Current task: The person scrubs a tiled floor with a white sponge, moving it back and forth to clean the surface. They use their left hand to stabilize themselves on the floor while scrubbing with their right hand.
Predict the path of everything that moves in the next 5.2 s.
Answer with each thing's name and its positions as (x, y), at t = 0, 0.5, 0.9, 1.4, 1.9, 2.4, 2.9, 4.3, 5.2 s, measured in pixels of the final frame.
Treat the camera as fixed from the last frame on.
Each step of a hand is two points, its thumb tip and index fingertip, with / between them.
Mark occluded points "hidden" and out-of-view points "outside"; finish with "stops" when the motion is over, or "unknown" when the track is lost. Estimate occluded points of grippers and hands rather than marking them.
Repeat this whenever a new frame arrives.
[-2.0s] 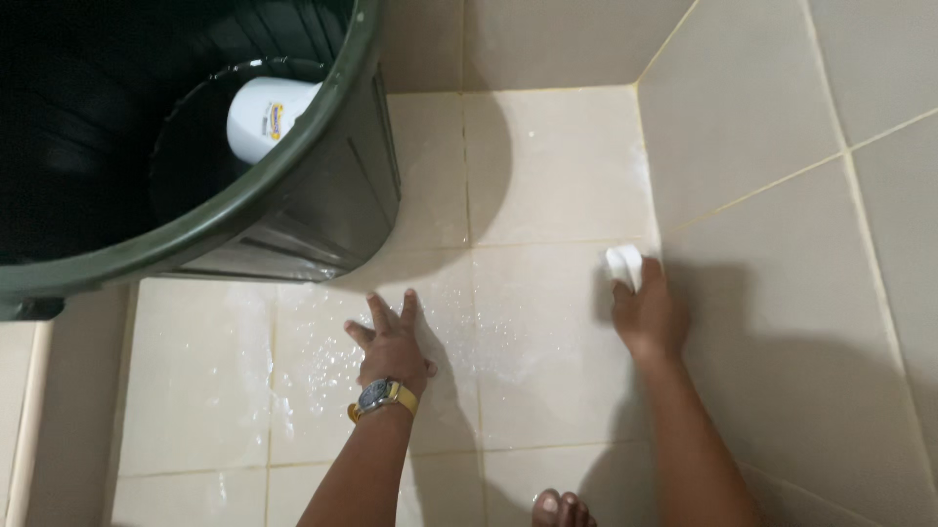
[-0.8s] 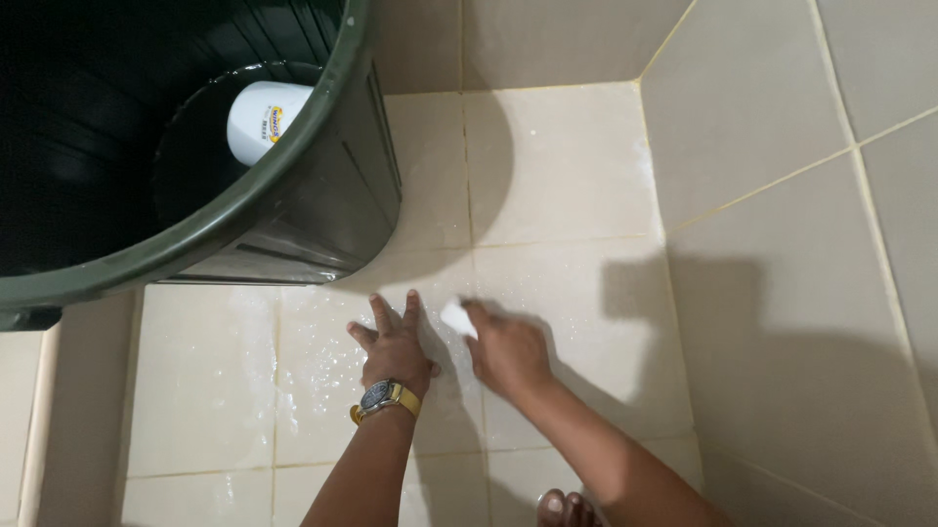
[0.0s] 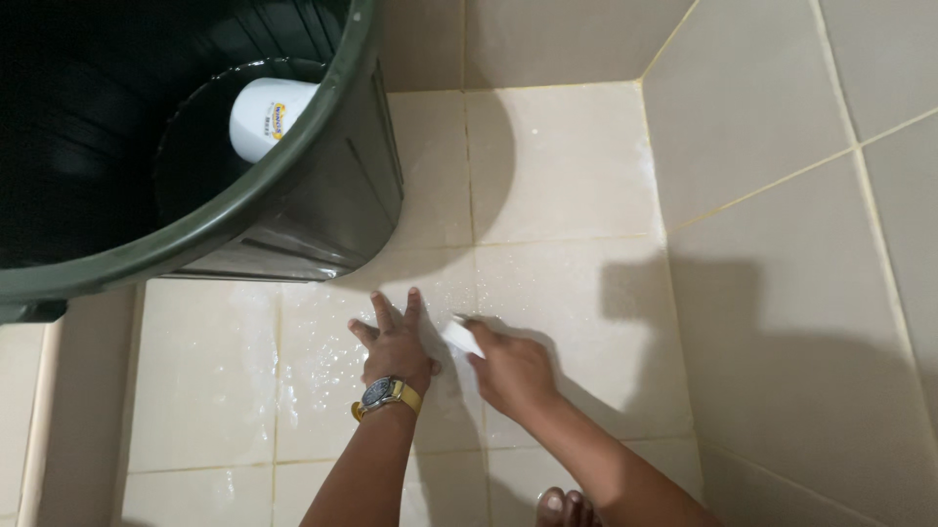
white sponge: (463, 338) (488, 269) (537, 304) (457, 311) (596, 237) (630, 285) (566, 311) (474, 299) (479, 331)
right hand: (473, 357)/(466, 327) (498, 289)/(500, 259) (542, 327)/(551, 295) (466, 328)/(460, 295) (591, 255)/(608, 237) (622, 306)/(651, 284) (564, 332)/(577, 304) (485, 320)/(483, 288) (490, 350)/(486, 316)

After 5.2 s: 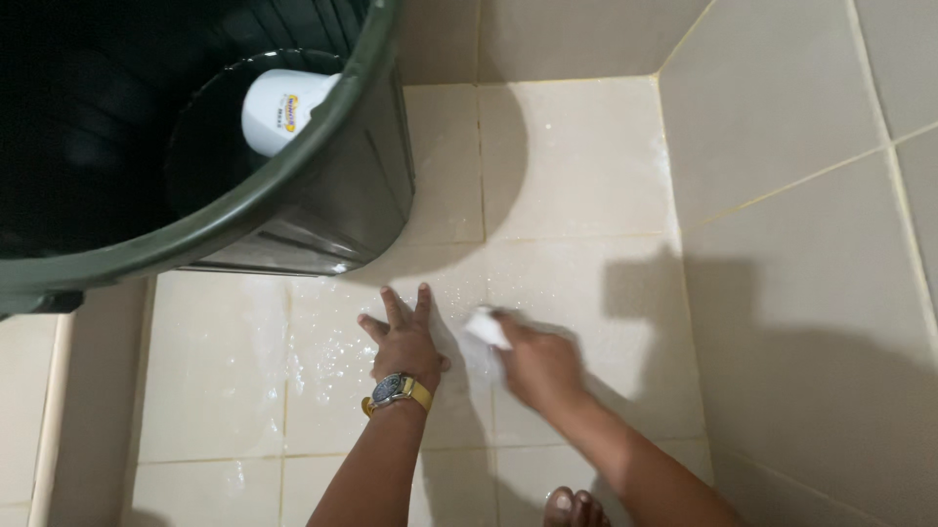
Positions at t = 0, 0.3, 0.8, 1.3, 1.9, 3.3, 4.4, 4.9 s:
white sponge: (488, 328) (542, 246) (536, 305) (503, 277) (609, 242) (664, 221) (525, 304) (516, 225)
right hand: (500, 347)/(495, 313) (549, 265)/(556, 240) (541, 327)/(551, 292) (510, 298)/(511, 264) (604, 261)/(623, 243) (657, 242)/(679, 233) (530, 329)/(544, 299) (522, 250)/(532, 222)

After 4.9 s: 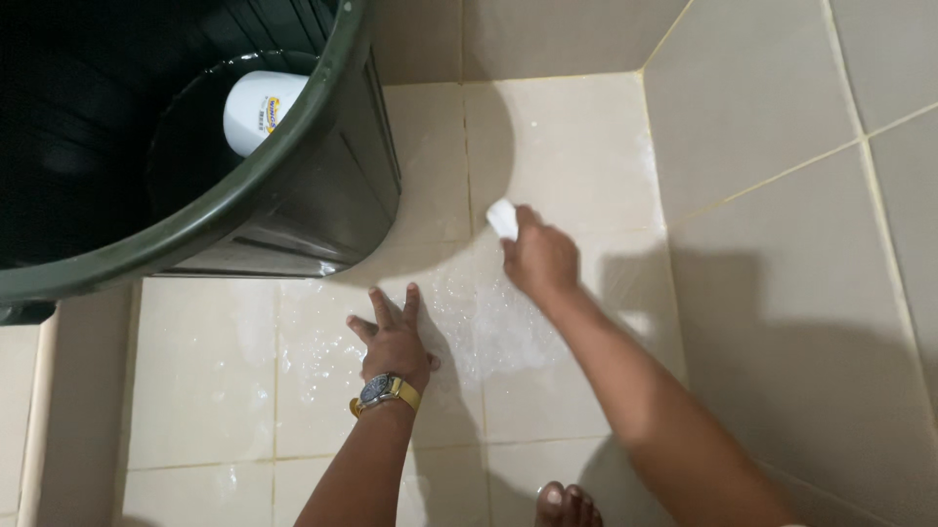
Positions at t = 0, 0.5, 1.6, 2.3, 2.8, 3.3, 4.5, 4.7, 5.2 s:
white sponge: (503, 221) (471, 264) (521, 300) (460, 320) (518, 235) (574, 264) (511, 281) (586, 277) (646, 262)
right hand: (509, 246)/(519, 218) (482, 287)/(485, 254) (524, 321)/(529, 289) (471, 340)/(467, 308) (523, 256)/(536, 227) (577, 285)/(594, 262) (515, 299)/(519, 269) (590, 300)/(611, 276) (642, 284)/(669, 271)

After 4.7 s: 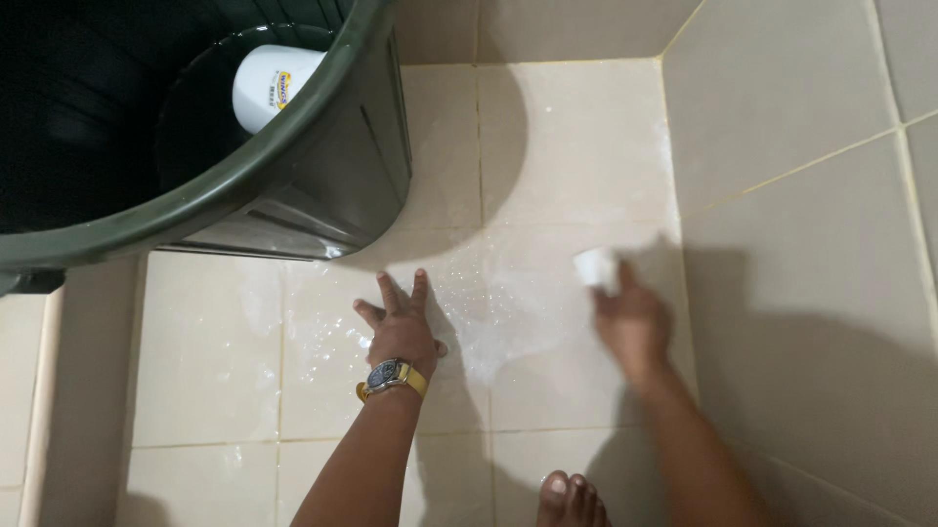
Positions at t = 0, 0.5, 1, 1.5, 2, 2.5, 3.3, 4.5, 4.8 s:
white sponge: (596, 269) (658, 255) (634, 199) (508, 301) (494, 266) (457, 253) (529, 222) (506, 305) (553, 226)
right hand: (599, 292)/(622, 269) (653, 278)/(680, 265) (629, 218)/(649, 207) (518, 320)/(523, 291) (501, 290)/(510, 260) (469, 273)/(470, 245) (535, 245)/(544, 220) (515, 325)/(520, 290) (556, 247)/(569, 223)

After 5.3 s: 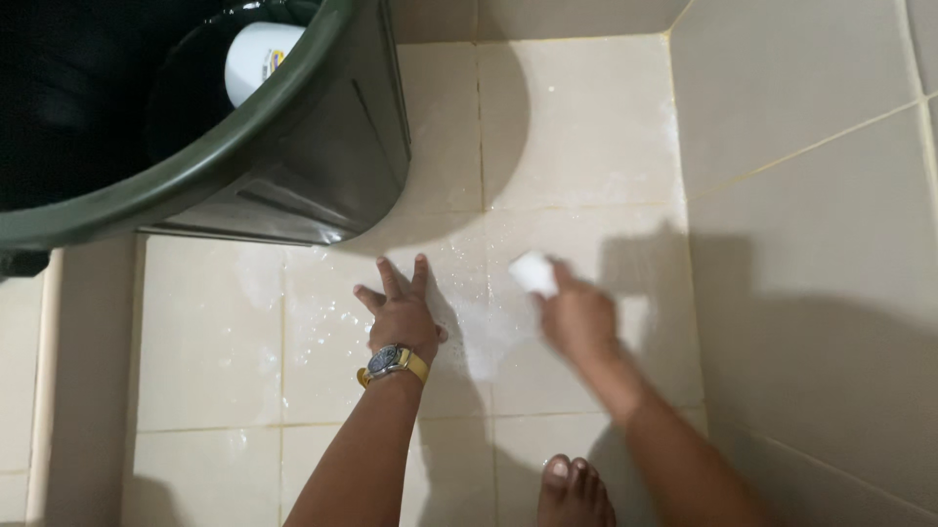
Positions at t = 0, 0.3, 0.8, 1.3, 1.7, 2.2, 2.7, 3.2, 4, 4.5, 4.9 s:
white sponge: (533, 274) (597, 208) (537, 270) (554, 247) stops
left hand: (441, 336)/(420, 259) (442, 336)/(421, 260) (443, 335)/(420, 258) (426, 335)/(419, 263) (419, 325)/(421, 263) (416, 326)/(420, 264) (436, 312)/(426, 270) stops
right hand: (539, 297)/(553, 264) (592, 228)/(616, 206) (544, 289)/(554, 259) (556, 264)/(570, 244) stops

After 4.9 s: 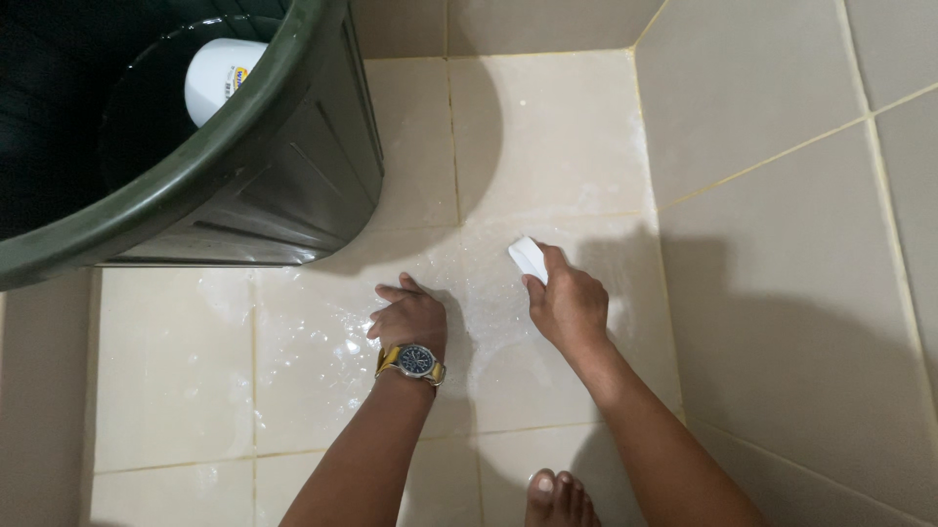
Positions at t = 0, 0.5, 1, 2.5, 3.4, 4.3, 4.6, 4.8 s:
white sponge: (528, 259) (528, 259) (528, 259) (507, 255) (438, 279) (511, 288) (556, 218) (458, 279)
left hand: (416, 334)/(401, 285) (416, 331)/(402, 285) (414, 332)/(402, 285) (407, 336)/(400, 284) (422, 364)/(404, 281) stops
right hand: (531, 279)/(542, 252) (531, 278)/(542, 252) (530, 278)/(540, 252) (509, 276)/(519, 244) (449, 298)/(449, 264) (523, 309)/(534, 277) (555, 239)/(575, 214) (468, 301)/(471, 267)

